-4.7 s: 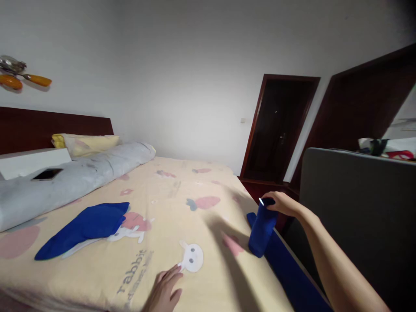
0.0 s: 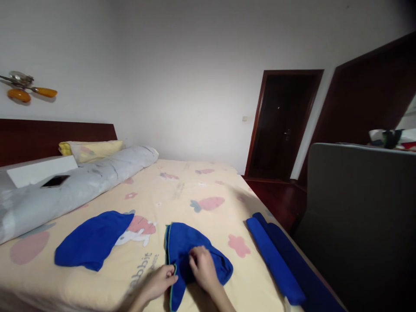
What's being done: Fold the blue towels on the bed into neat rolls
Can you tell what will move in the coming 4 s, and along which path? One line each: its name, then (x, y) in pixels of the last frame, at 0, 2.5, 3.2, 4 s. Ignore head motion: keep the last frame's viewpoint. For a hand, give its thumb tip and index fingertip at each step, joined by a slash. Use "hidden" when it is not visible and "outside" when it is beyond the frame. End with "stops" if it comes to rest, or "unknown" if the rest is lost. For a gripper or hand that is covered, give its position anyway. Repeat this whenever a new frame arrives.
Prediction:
blue towel with green trim: (192, 257) (197, 267) (197, 258) (196, 250)
left hand: (178, 276)/(173, 279) (168, 229)/(171, 230) (150, 213)/(150, 214) (154, 221)/(154, 214)
right hand: (195, 257)/(190, 255) (228, 242)/(222, 235) (246, 226)/(246, 227) (239, 233)/(240, 219)

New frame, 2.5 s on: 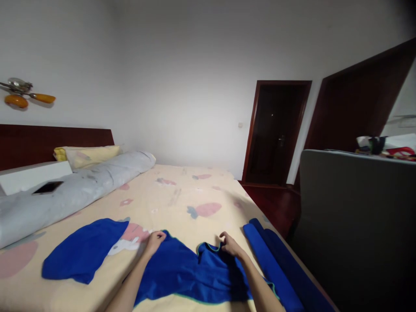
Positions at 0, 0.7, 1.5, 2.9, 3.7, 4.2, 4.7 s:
blue towel with green trim: (194, 278) (194, 268) (192, 259) (191, 266) (191, 271) (192, 266) (192, 267)
left hand: (164, 237)/(167, 238) (146, 221)/(145, 222) (149, 229)/(150, 221) (107, 286)/(110, 277) (115, 282)/(117, 271) (151, 254)/(149, 243) (129, 258)/(130, 252)
right hand: (225, 250)/(219, 243) (243, 233)/(243, 233) (236, 240)/(237, 226) (274, 294)/(271, 290) (255, 285)/(251, 277) (220, 241)/(221, 233) (220, 237)/(221, 230)

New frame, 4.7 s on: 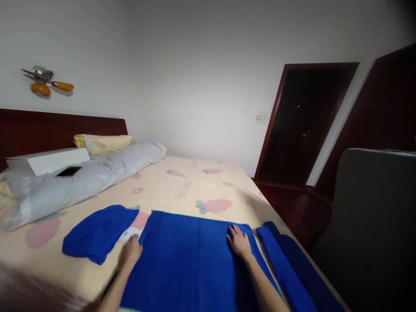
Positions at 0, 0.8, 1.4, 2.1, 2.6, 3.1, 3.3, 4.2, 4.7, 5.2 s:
left hand: (138, 244)/(139, 239) (157, 243)/(156, 231) (162, 246)/(160, 234) unknown
right hand: (229, 235)/(230, 228) (241, 235)/(245, 231) (241, 228)/(243, 227) (240, 235)/(245, 229) (257, 245)/(254, 241) (261, 245)/(258, 242) (256, 244)/(252, 236) (250, 259)/(259, 250) (214, 290)/(216, 268) unknown

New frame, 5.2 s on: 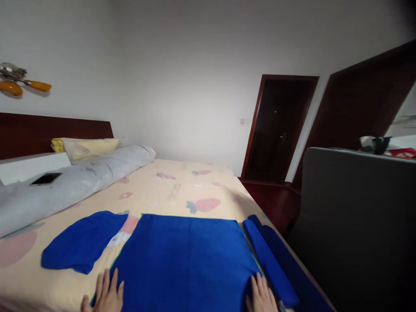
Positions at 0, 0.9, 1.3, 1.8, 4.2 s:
left hand: (127, 288)/(128, 268) (150, 231)/(148, 223) (184, 232)/(186, 223) (154, 223)/(150, 217) (176, 228)/(178, 226)

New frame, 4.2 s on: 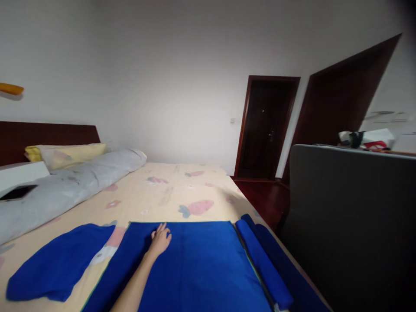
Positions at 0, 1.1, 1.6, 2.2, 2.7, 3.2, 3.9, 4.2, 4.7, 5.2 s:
blue towel with green trim: (181, 266) (184, 261) (183, 261) (178, 232) (184, 237) (183, 232) (185, 237) stops
left hand: (167, 235)/(169, 233) (188, 219)/(186, 215) (158, 202)/(159, 201) (140, 195)/(139, 192) (144, 204)/(141, 205) (141, 199)/(135, 204) (138, 211)/(133, 208) (137, 211)/(132, 211) stops

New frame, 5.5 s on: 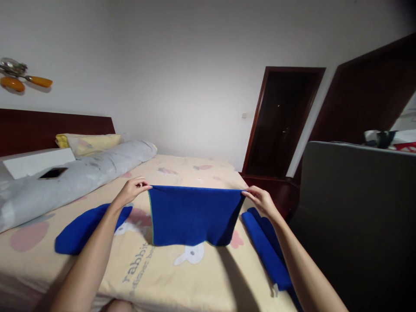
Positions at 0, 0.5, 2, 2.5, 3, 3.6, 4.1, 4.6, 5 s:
blue towel with green trim: (194, 216) (192, 217) (194, 201) (194, 186) (194, 235) (194, 250) stops
left hand: (152, 187)/(149, 189) (153, 186)/(148, 191) (157, 173)/(154, 177) (158, 171)/(156, 175) (152, 255)/(147, 264) (148, 278)/(146, 280) (187, 263)/(186, 246) (169, 257)/(167, 241) (180, 236)/(179, 226)
right hand: (243, 192)/(243, 195) (238, 191)/(240, 199) (233, 180)/(234, 183) (233, 177)/(231, 178) (241, 255)/(240, 265) (242, 292)/(239, 288) (197, 265)/(199, 248) (211, 259)/(217, 245) (201, 240)/(204, 230)

